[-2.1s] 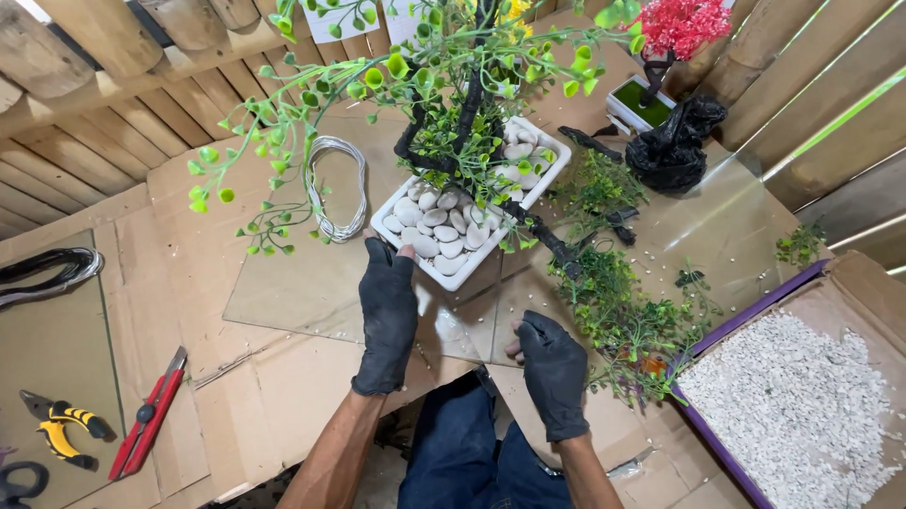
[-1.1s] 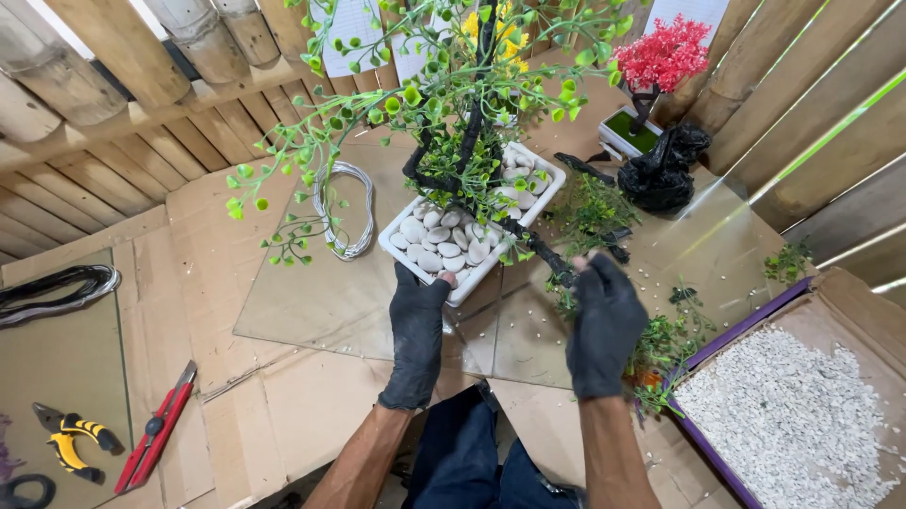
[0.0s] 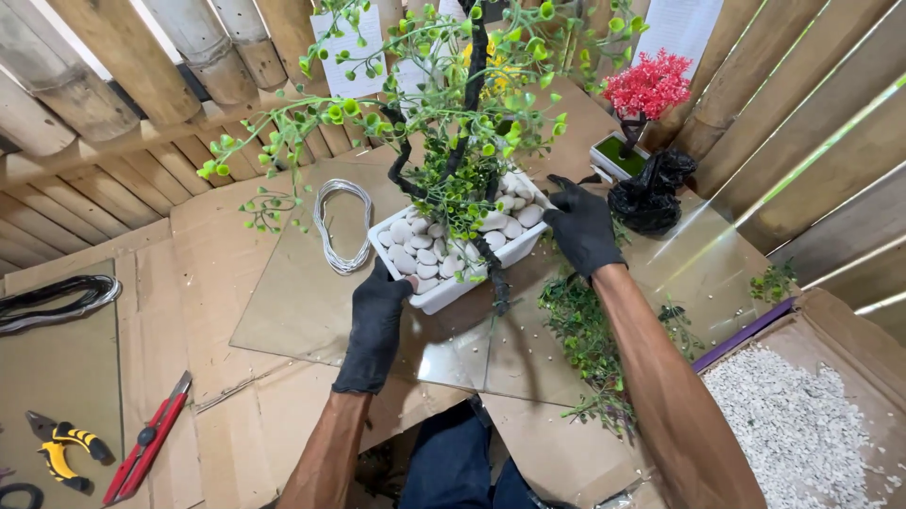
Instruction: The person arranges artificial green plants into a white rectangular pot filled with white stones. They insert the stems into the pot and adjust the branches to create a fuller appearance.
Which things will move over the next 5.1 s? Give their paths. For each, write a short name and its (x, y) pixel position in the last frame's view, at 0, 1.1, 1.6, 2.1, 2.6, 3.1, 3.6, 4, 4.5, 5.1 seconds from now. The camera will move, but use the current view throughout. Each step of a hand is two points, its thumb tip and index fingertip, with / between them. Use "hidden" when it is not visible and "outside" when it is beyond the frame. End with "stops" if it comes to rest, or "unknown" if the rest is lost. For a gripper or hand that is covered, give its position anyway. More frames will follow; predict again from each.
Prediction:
left hand: (422, 272)/(400, 240) (394, 256)/(391, 221) (392, 249)/(393, 216) (390, 244)/(392, 216) (397, 242)/(400, 210) (394, 238)/(390, 210) stops
right hand: (543, 211)/(551, 195) (546, 238)/(561, 231) (543, 247)/(563, 242) (541, 251)/(560, 250) (543, 254)/(559, 255) (542, 254)/(560, 254) (542, 253)/(558, 255) (541, 253)/(558, 253) (540, 253)/(558, 253) (585, 247)/(582, 258)

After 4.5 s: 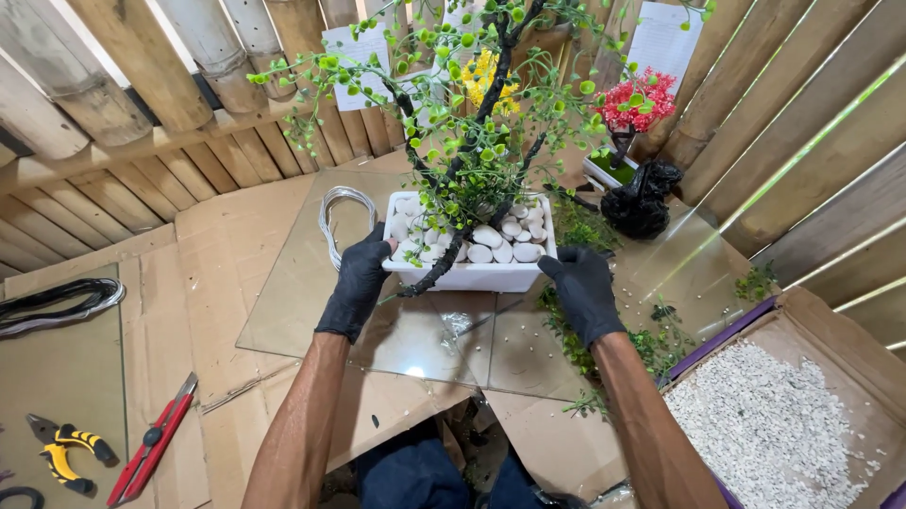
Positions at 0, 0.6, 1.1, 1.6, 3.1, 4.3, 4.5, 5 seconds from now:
green artificial sprig with round leaves: hidden hidden hidden hidden (630, 318) (565, 304) (557, 292) (553, 279)
left hand: (400, 234)/(392, 212) (402, 234)/(394, 211) (351, 256)/(351, 249) (411, 334)/(422, 328) (606, 365)/(591, 332) (525, 353)/(534, 346) (516, 353)/(524, 340) (515, 333)/(525, 323)
right hand: (541, 254)/(557, 255) (585, 246)/(582, 257) (604, 275)/(606, 271) (618, 312)/(637, 324) (658, 274)/(662, 255) (532, 347)/(537, 330) (531, 337)/(534, 327) (527, 336)/(528, 322)

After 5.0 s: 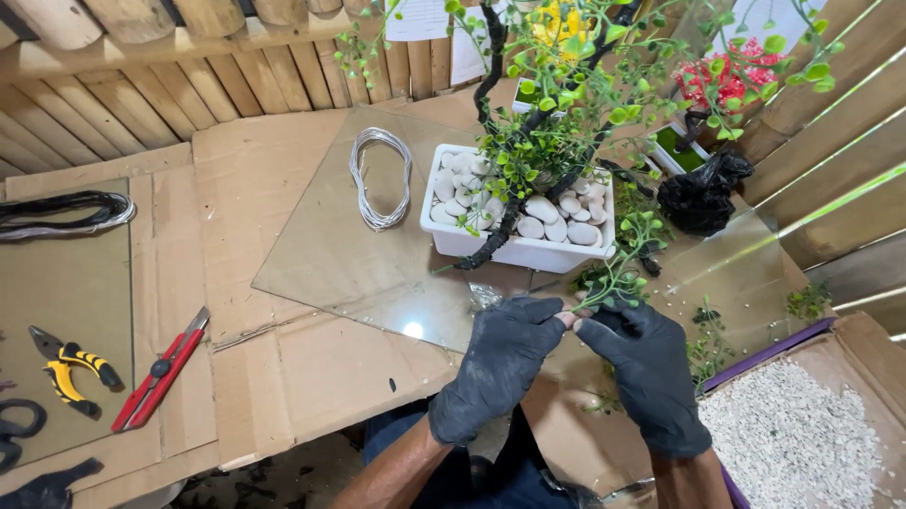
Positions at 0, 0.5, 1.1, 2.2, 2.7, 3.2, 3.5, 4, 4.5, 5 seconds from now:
green artificial sprig with round leaves: (620, 264) (603, 268) (566, 277) (568, 283) (590, 275) (577, 187) (566, 181) (559, 178) stops
left hand: (569, 318)/(580, 308) (547, 341)/(558, 338) (521, 329)/(530, 309) (519, 339)/(531, 322) (546, 317)/(540, 297) (500, 313)/(494, 297) (489, 321)/(488, 305) stops
right hand: (579, 322)/(580, 307) (570, 319)/(572, 306) (540, 320)/(542, 328) (540, 325)/(538, 328) (553, 309)/(557, 317) (548, 208)/(550, 210) (537, 202)/(547, 199) (533, 202)/(539, 198) (535, 197)/(546, 189) (546, 195)/(552, 195)

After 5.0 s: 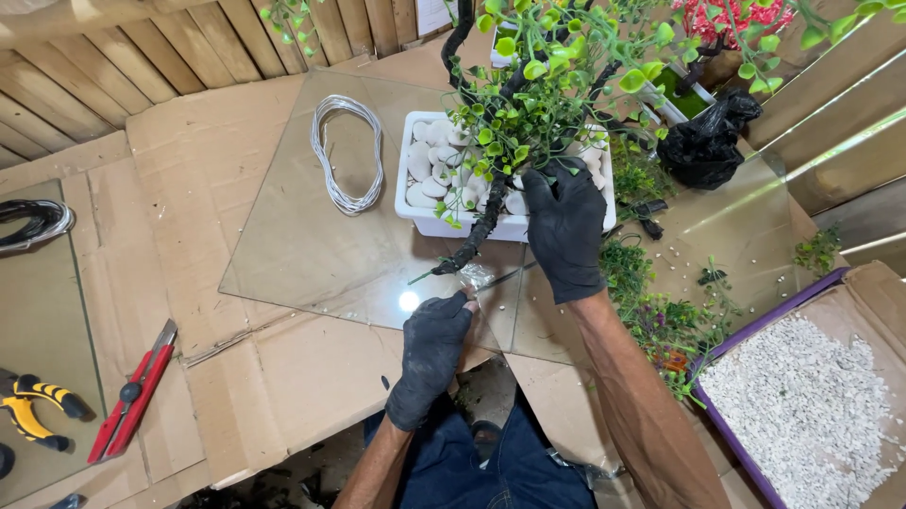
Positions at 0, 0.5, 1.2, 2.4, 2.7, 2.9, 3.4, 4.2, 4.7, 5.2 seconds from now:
green artificial sprig with round leaves: (549, 140) (547, 141) (546, 141) (542, 145) (548, 157) (536, 153) stops
left hand: (479, 309)/(476, 293) (478, 310)/(476, 293) (477, 311)/(477, 297) (475, 311)/(476, 297) (478, 311)/(476, 294) (480, 312)/(478, 297) (478, 312)/(481, 299) (629, 336)/(617, 328) (594, 324)/(587, 313) (584, 311)/(582, 301)
right hand: (534, 165)/(540, 164) (531, 169)/(537, 166) (527, 172)/(541, 153) (521, 177)/(533, 159) (526, 186)/(548, 168) (540, 202)/(568, 186) (696, 284)/(708, 271) (672, 332)/(673, 318) (698, 347)/(707, 331) (688, 320)/(700, 305)

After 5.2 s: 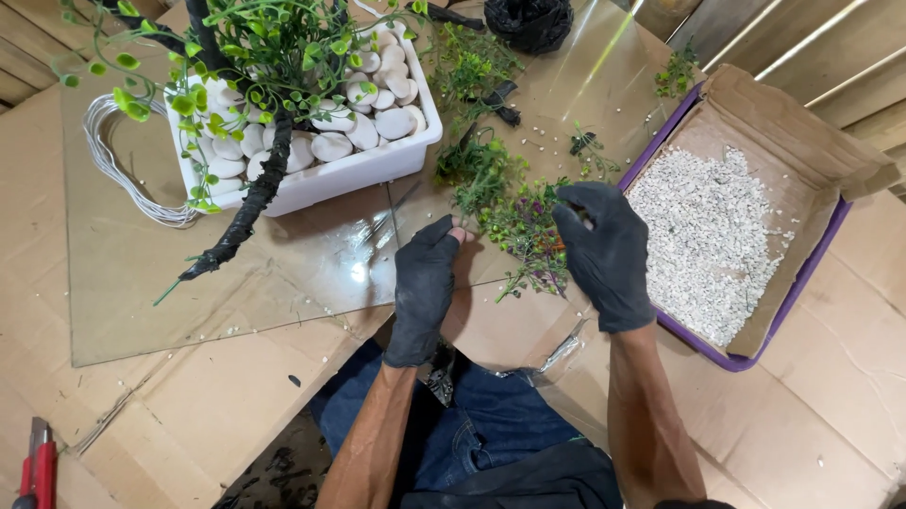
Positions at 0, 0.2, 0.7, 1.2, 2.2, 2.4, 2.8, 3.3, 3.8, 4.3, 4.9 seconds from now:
small dark green artificial sprig: (476, 198) (467, 204) (433, 220) (405, 219) stops
artificial sprig with lime fan-shaped leaves: hidden hidden hidden hidden (498, 197) (492, 199) (483, 192) (463, 173) (459, 178) (398, 181) (353, 169)
left hand: (462, 231)/(460, 222) (456, 233)/(456, 224) (423, 244)/(422, 232) (430, 247)/(423, 232) (506, 261)/(496, 226) (497, 278)/(495, 251) (478, 269)/(478, 249) (438, 251)/(437, 233) (430, 252)/(427, 237) (373, 241)/(376, 230) (342, 235)/(360, 248)
right hand: (554, 202)/(562, 183) (520, 188)/(533, 168) (534, 155)/(536, 159) (513, 185)/(519, 189) (495, 176)/(498, 168) (490, 178)/(488, 171) (494, 180)/(494, 175) (461, 236)/(461, 209) (420, 229)/(435, 215) (377, 248)/(386, 221) (358, 227)/(367, 213)

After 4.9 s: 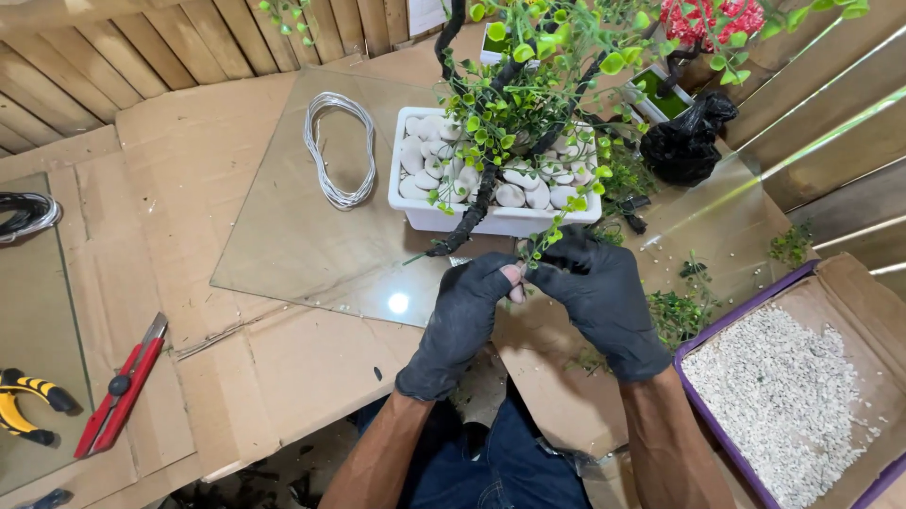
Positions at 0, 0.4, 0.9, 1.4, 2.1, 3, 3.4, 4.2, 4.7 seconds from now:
artificial sprig with lime fan-shaped leaves: (562, 219) (579, 251) (572, 231) (479, 293) (684, 270) (675, 260) stops
left hand: (523, 264)/(530, 281) (516, 259)/(521, 281) (507, 256)/(513, 268) (482, 334)/(466, 350) (527, 334)/(519, 319) (526, 320)/(517, 300) (530, 320)/(522, 299) (501, 308)/(497, 311) (461, 309)/(473, 329)
right hand: (524, 264)/(534, 255) (517, 256)/(527, 244) (511, 244)/(519, 247) (511, 340)/(513, 343) (689, 292)/(693, 290) (666, 272)/(663, 264) (666, 324)/(661, 317) (634, 346)/(629, 333) (567, 347)/(566, 333)

